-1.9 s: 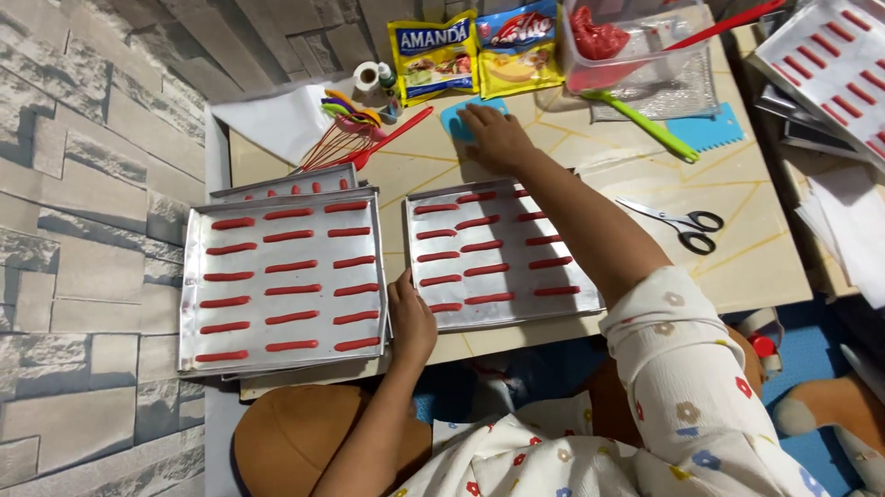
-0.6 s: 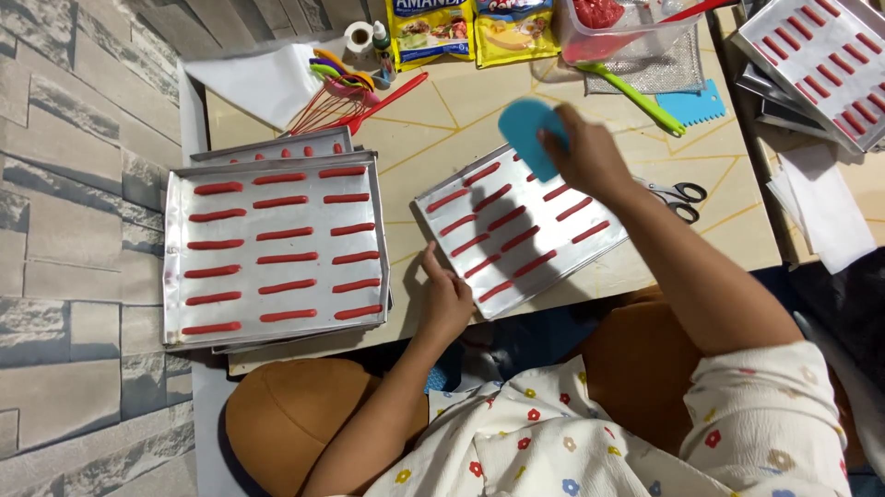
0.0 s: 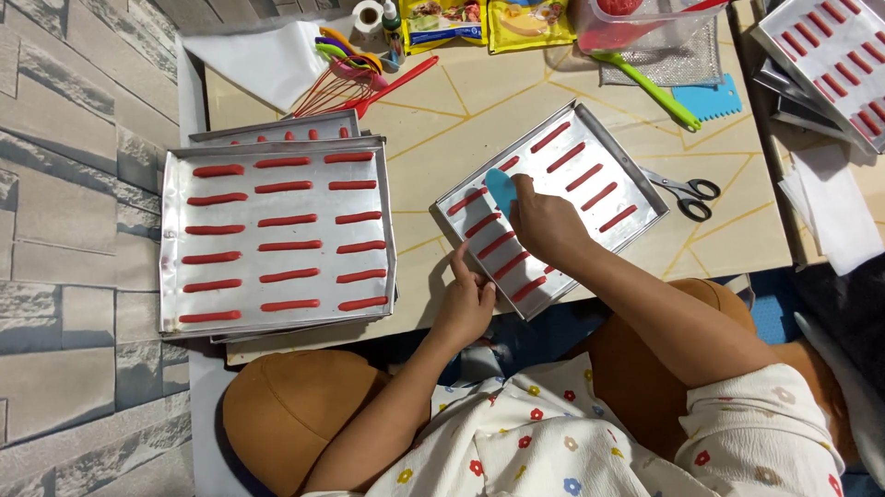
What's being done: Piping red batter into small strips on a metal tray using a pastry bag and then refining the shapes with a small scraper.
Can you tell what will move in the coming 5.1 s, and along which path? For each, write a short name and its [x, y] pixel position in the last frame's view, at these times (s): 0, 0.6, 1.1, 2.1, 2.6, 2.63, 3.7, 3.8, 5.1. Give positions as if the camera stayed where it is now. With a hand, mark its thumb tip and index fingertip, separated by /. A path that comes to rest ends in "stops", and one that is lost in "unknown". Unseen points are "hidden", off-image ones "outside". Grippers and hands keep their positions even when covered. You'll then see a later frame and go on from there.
rounded blue plastic scraper: [502, 192] [491, 187] [488, 186] [487, 180] [492, 191] [492, 191] [493, 191] [495, 190] [511, 212]
right hand: [517, 210]/[512, 191] [509, 196]/[501, 190] [507, 199]/[496, 188] [504, 193]/[495, 183] [511, 188]/[488, 183] [512, 189]/[488, 183] [519, 186]/[490, 182] [521, 186]/[492, 179] [532, 229]/[521, 215]

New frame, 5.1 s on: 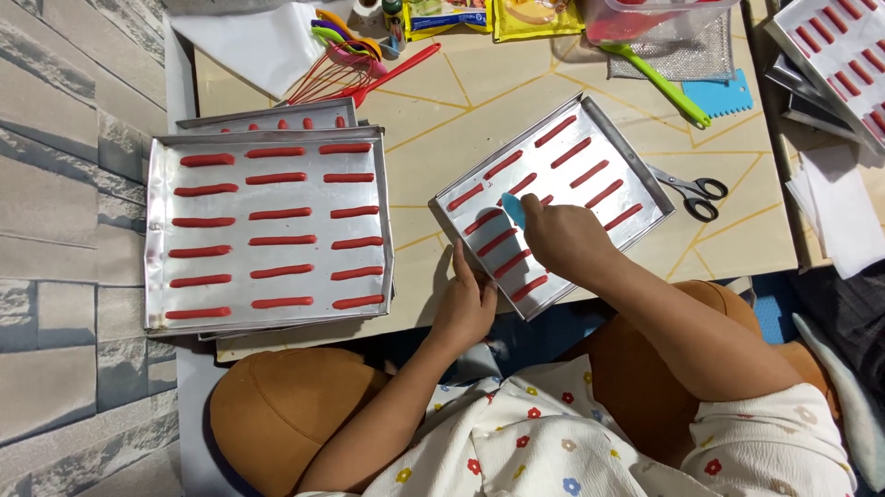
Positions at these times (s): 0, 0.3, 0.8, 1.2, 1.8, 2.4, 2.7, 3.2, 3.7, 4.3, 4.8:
rounded blue plastic scraper: [514, 210] [507, 211] [506, 208] [506, 209] [512, 210] [526, 230] [525, 229] [519, 228] [511, 228] stops
metal tray with red batter strips: [550, 206] [551, 205] [552, 205] [551, 206] [553, 207] [554, 207] [553, 206] [553, 206] [514, 178] stops
left hand: [490, 286]/[457, 241] [489, 286]/[457, 240] [488, 285]/[456, 240] [490, 285]/[457, 239] [492, 286]/[457, 240] [483, 273]/[453, 232] [483, 272]/[455, 233] [484, 271]/[455, 233] [446, 251]/[417, 219] [459, 256]/[423, 219] [461, 259]/[422, 220]
right hand: [536, 229]/[525, 214] [526, 235]/[517, 217] [525, 228]/[517, 216] [526, 230]/[517, 216] [531, 227]/[526, 213] [543, 247]/[536, 234] [543, 247]/[536, 232] [537, 244]/[527, 229] [528, 242]/[523, 232] stops

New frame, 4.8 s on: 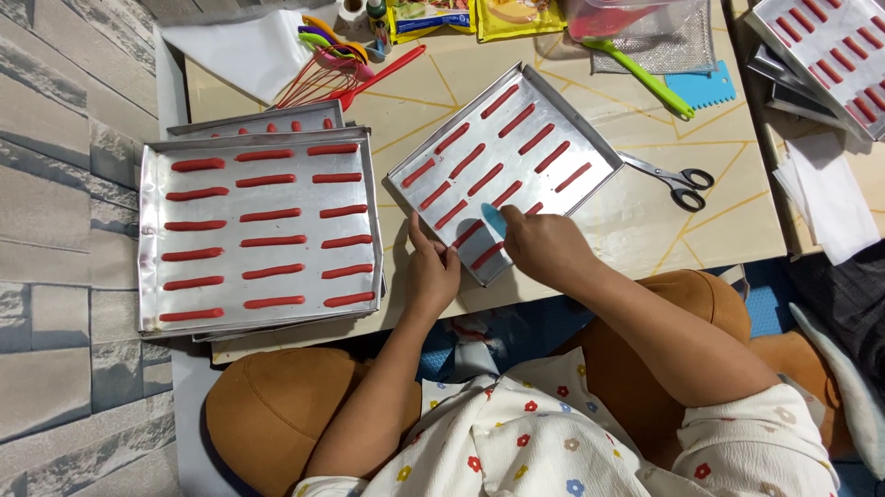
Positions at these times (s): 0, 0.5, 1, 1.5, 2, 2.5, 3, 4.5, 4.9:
rounded blue plastic scraper: [494, 221] [510, 232] [510, 228] [510, 227] [509, 221] [497, 208] [495, 206] [468, 178] [471, 177]
right hand: [512, 236]/[505, 221] [530, 240]/[525, 227] [530, 238]/[523, 222] [531, 235]/[521, 221] [529, 231]/[522, 216] [517, 218]/[507, 204] [513, 217]/[504, 202] [488, 188]/[483, 175] [486, 185]/[483, 170]

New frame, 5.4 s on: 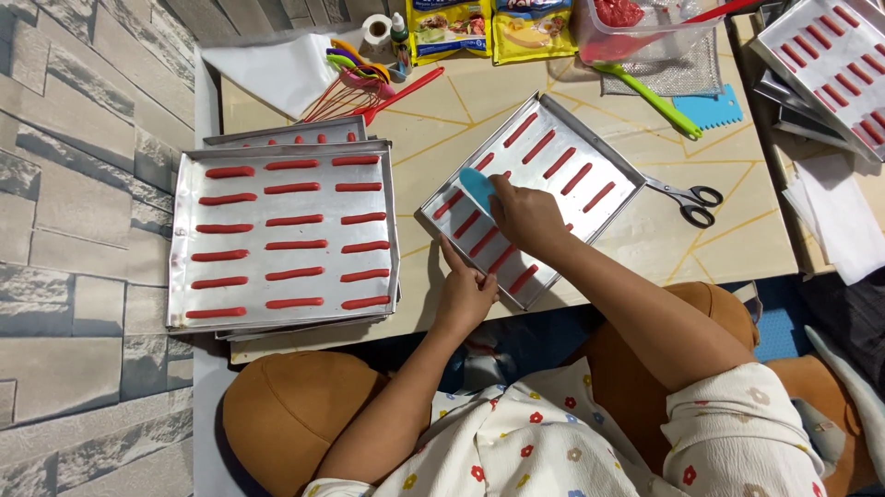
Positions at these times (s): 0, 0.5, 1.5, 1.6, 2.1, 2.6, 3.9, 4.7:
rounded blue plastic scraper: [477, 189] [474, 189] [499, 157] [501, 157] [519, 159] [524, 175] [563, 172] [555, 179]
left hand: [491, 280]/[442, 240] [492, 279]/[443, 240] [492, 278]/[441, 237] [492, 279]/[441, 238] [485, 274]/[435, 234] [483, 273]/[437, 234] [470, 267]/[429, 230] [468, 268]/[427, 232]
right hand: [495, 199]/[492, 187] [493, 200]/[488, 188] [518, 171]/[510, 165] [520, 168]/[512, 162] [539, 168]/[530, 158] [546, 192]/[539, 179] [583, 187]/[584, 173] [571, 190]/[579, 187]

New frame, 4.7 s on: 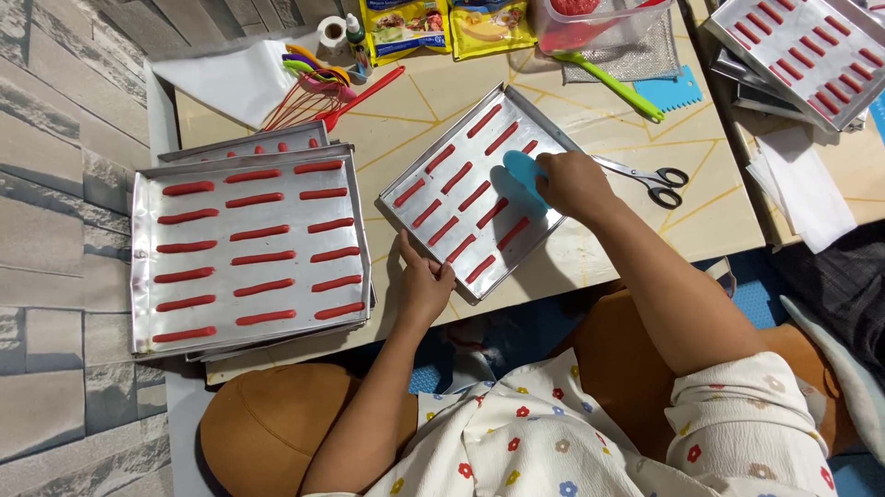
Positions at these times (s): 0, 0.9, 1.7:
rounded blue plastic scraper: [524, 174] [563, 147] [551, 148]
right hand: [540, 183]/[548, 180] [576, 154]/[578, 145] [570, 157]/[569, 161]

